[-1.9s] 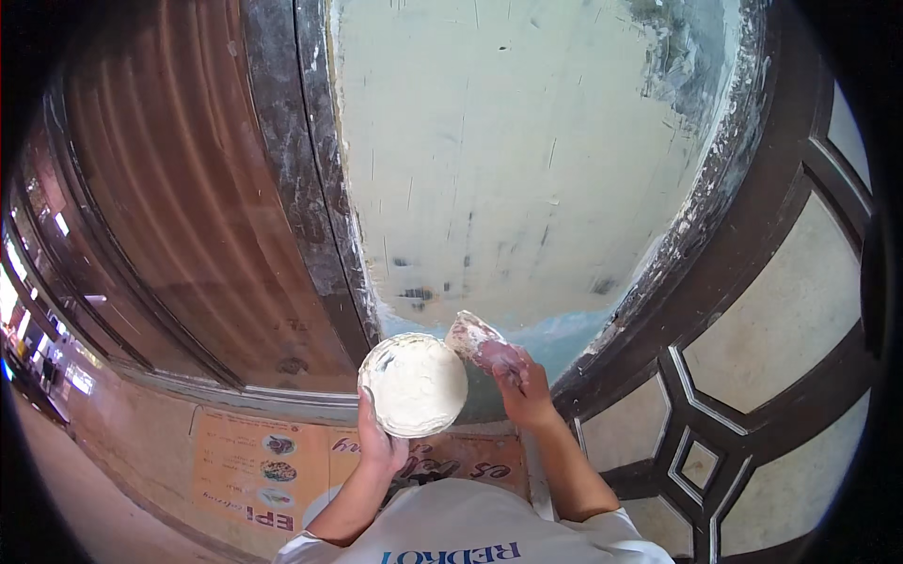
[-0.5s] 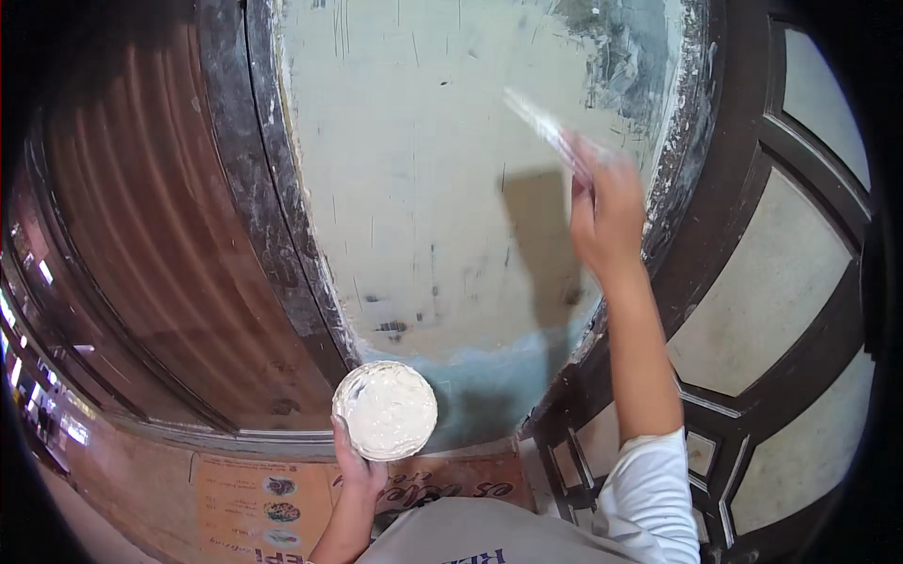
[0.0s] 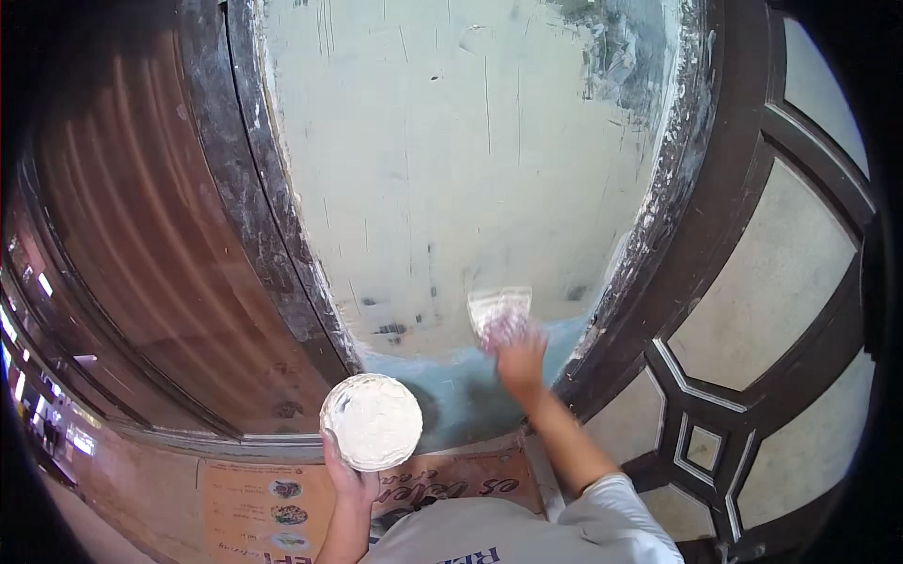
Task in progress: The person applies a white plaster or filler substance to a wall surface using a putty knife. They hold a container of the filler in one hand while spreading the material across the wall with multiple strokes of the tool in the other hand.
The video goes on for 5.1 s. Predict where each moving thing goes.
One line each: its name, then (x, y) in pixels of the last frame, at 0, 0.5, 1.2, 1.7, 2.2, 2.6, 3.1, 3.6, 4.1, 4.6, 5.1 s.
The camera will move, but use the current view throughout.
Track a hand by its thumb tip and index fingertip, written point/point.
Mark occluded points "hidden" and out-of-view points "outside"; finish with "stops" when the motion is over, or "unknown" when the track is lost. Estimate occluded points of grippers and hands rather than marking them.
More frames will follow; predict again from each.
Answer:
round tub of white filler: (371, 422) (379, 425) (366, 434) (390, 438) (415, 442) (447, 429) (482, 425) (490, 424) (488, 422) (474, 418) (469, 420)
red plastic putty knife: (501, 316) (534, 122) (509, 358) (536, 138) (506, 396) (539, 348) (564, 356) (574, 353) (575, 351) (561, 376) (559, 365)
right hand: (499, 342)/(487, 324) (544, 185)/(527, 145) (521, 378)/(513, 355) (544, 185)/(525, 153) (513, 404)/(507, 389) (561, 356)/(552, 336) (586, 362)/(577, 339) (601, 354)/(584, 331) (601, 357)/(593, 334) (579, 384)/(570, 368) (576, 377)/(567, 364)

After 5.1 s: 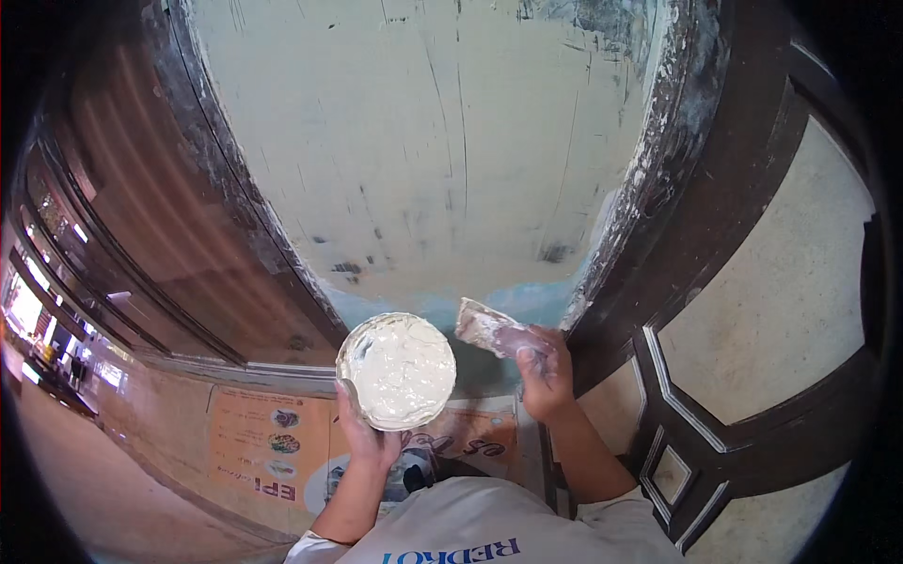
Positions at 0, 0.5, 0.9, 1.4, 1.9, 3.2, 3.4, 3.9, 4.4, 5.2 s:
round tub of white filler: (397, 371) (388, 369) (363, 360) (337, 357) (350, 355) (316, 380) (305, 375) (302, 372) (302, 362) (319, 345)
red plastic putty knife: (498, 333) (473, 349) (488, 113) (468, 254) (461, 25) (646, 160) (649, 148) (239, 206) (392, 252) (419, 284)
left hand: (335, 380)/(365, 352) (332, 378)/(360, 352) (311, 368)/(338, 343) (290, 364)/(316, 341) (301, 356)/(328, 336) (277, 380)/(301, 362) (265, 379)/(289, 361) (262, 371)/(285, 356) (261, 360)/(285, 343) (260, 344)/(295, 319)
right hand: (516, 352)/(510, 334) (499, 367)/(485, 349) (510, 170)/(473, 125) (469, 279)/(455, 257) (454, 82)/(425, 45) (638, 169)/(657, 146) (640, 154)/(660, 131) (256, 231)/(242, 206) (401, 259)/(410, 233) (432, 297)/(438, 262)

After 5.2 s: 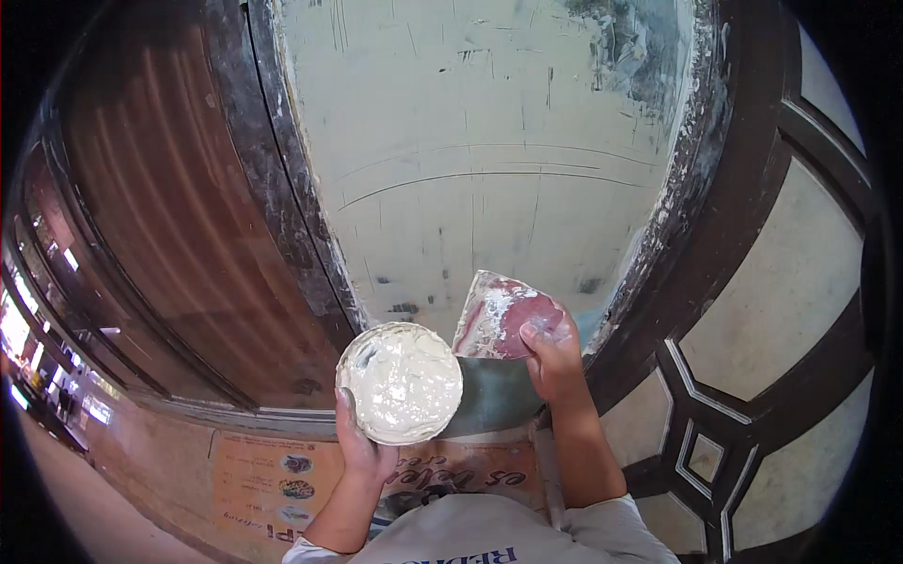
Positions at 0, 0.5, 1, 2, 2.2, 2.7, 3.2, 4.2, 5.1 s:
round tub of white filler: (399, 384) (412, 382) (430, 378) (378, 403) (346, 398) (297, 397) (314, 382) stops
red plastic putty knife: (508, 317) (513, 332) (583, 306) (572, 179) (487, 177) (312, 240) (373, 279) (395, 341) (410, 322)
left hand: (336, 387)/(368, 360) (350, 390)/(378, 359) (373, 388)/(398, 359) (330, 408)/(354, 386) (300, 404)/(322, 383) (257, 398)/(278, 380) (271, 383)/(295, 364) (279, 391)/(301, 371) (276, 392)/(297, 372)
right hand: (523, 327)/(522, 297) (528, 345)/(519, 319) (589, 313)/(590, 294) (549, 198)/(582, 161) (461, 207)/(495, 158) (311, 285)/(302, 236) (384, 286)/(383, 263) (410, 365)/(389, 348) (417, 345)/(399, 331)

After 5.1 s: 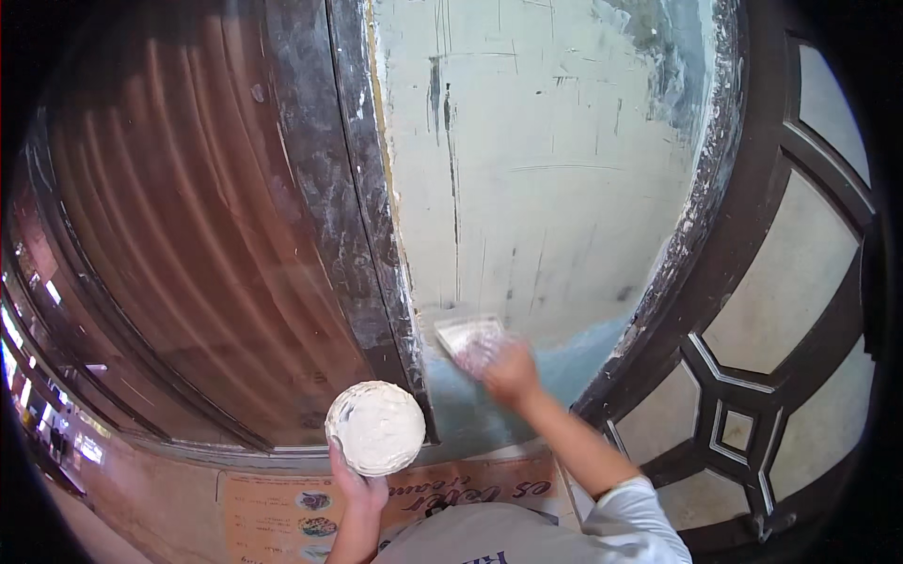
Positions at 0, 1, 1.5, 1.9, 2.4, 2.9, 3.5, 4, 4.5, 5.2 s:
round tub of white filler: (375, 427) (396, 425) (427, 426) (435, 414) (470, 396) (464, 398) (426, 409) (384, 421) (373, 429) (386, 429)
red plastic putty knife: (473, 345) (580, 295) (533, 307) (534, 362) (513, 395) (502, 397) (510, 306) (463, 141) (458, 121) (490, 379)
left hand: (330, 438)/(349, 412) (351, 434)/(371, 409) (380, 432)/(401, 410) (389, 420)/(409, 398) (422, 402)/(448, 380) (415, 407)/(442, 384) (374, 420)/(398, 394) (334, 433)/(356, 408) (323, 435)/(346, 411) (335, 434)/(363, 411)
right hand: (481, 368)/(463, 356) (582, 326)/(574, 304) (522, 337)/(512, 318) (547, 377)/(541, 365) (532, 421)/(508, 418) (525, 423)/(502, 421) (534, 307)/(524, 288) (475, 190)/(439, 162) (460, 174)/(431, 146) (497, 363)/(495, 353)

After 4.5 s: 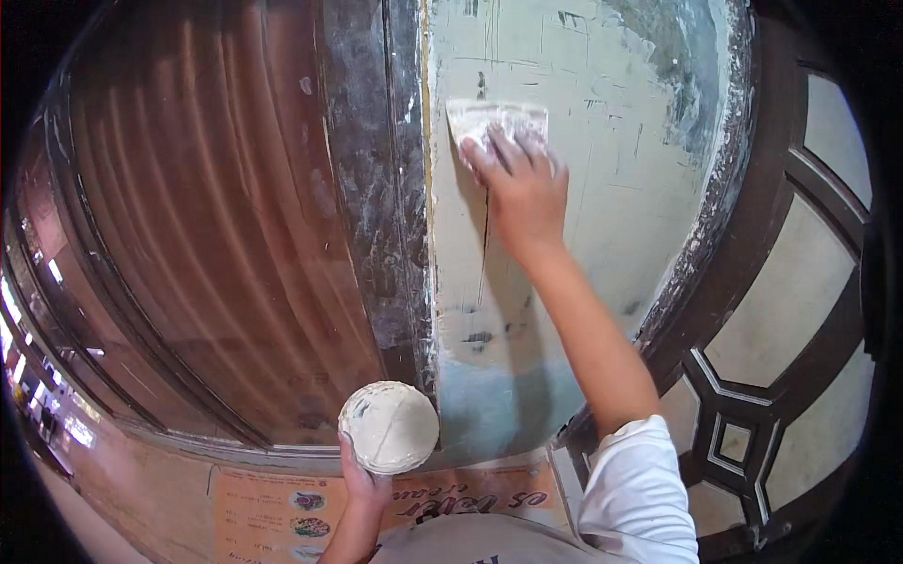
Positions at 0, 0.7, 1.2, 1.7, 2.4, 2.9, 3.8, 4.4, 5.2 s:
round tub of white filler: (388, 427) (402, 428) (433, 424) (443, 424) (456, 425) (431, 422) (416, 428) (417, 423) (411, 423)
red plastic putty knife: (497, 134) (506, 383) (488, 399) (509, 402) (504, 407) (508, 338) (502, 305) (533, 90) (505, 118)
left hand: (338, 431)/(362, 408) (351, 430)/(379, 409) (381, 426)/(408, 405) unknown
right hand: (495, 184)/(471, 155) (514, 368)/(512, 358) (489, 384)/(481, 361) (504, 385)/(493, 367) (503, 403)/(500, 381) (514, 340)/(530, 327) (515, 295)/(526, 280) (546, 86)/(573, 70) (515, 99)/(538, 78)

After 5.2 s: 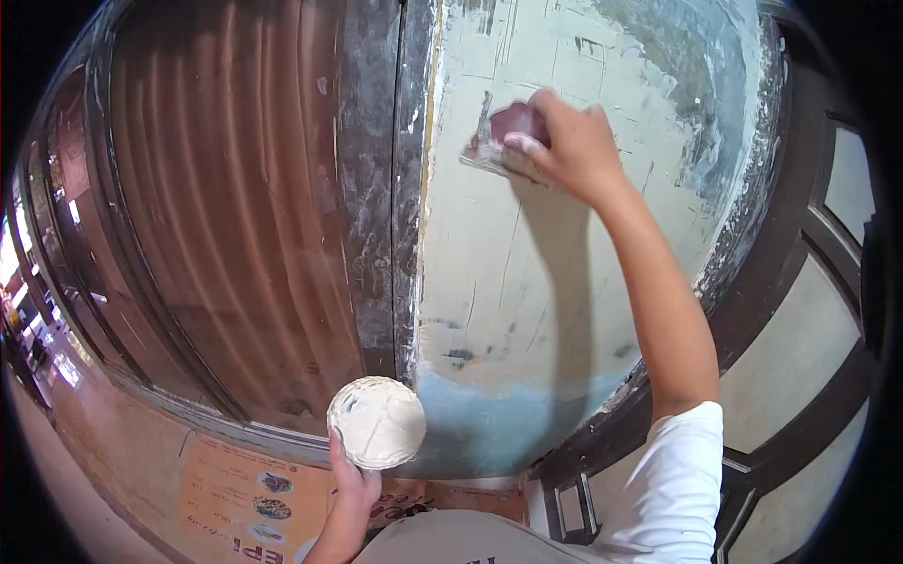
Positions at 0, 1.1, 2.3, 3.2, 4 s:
round tub of white filler: (377, 423) (388, 408) (381, 413) (368, 411) (363, 413)
red plastic putty knife: (509, 140) (437, 371) (466, 385) (521, 129) (567, 76)
left hand: (331, 427)/(351, 406) (337, 411)/(361, 390) (333, 422)/(354, 399) (321, 421)/(340, 396) (316, 420)/(336, 396)
right hand: (521, 122)/(549, 103) (439, 360)/(451, 337) (473, 388)/(485, 366) (521, 128)/(559, 109) (559, 67)/(595, 60)

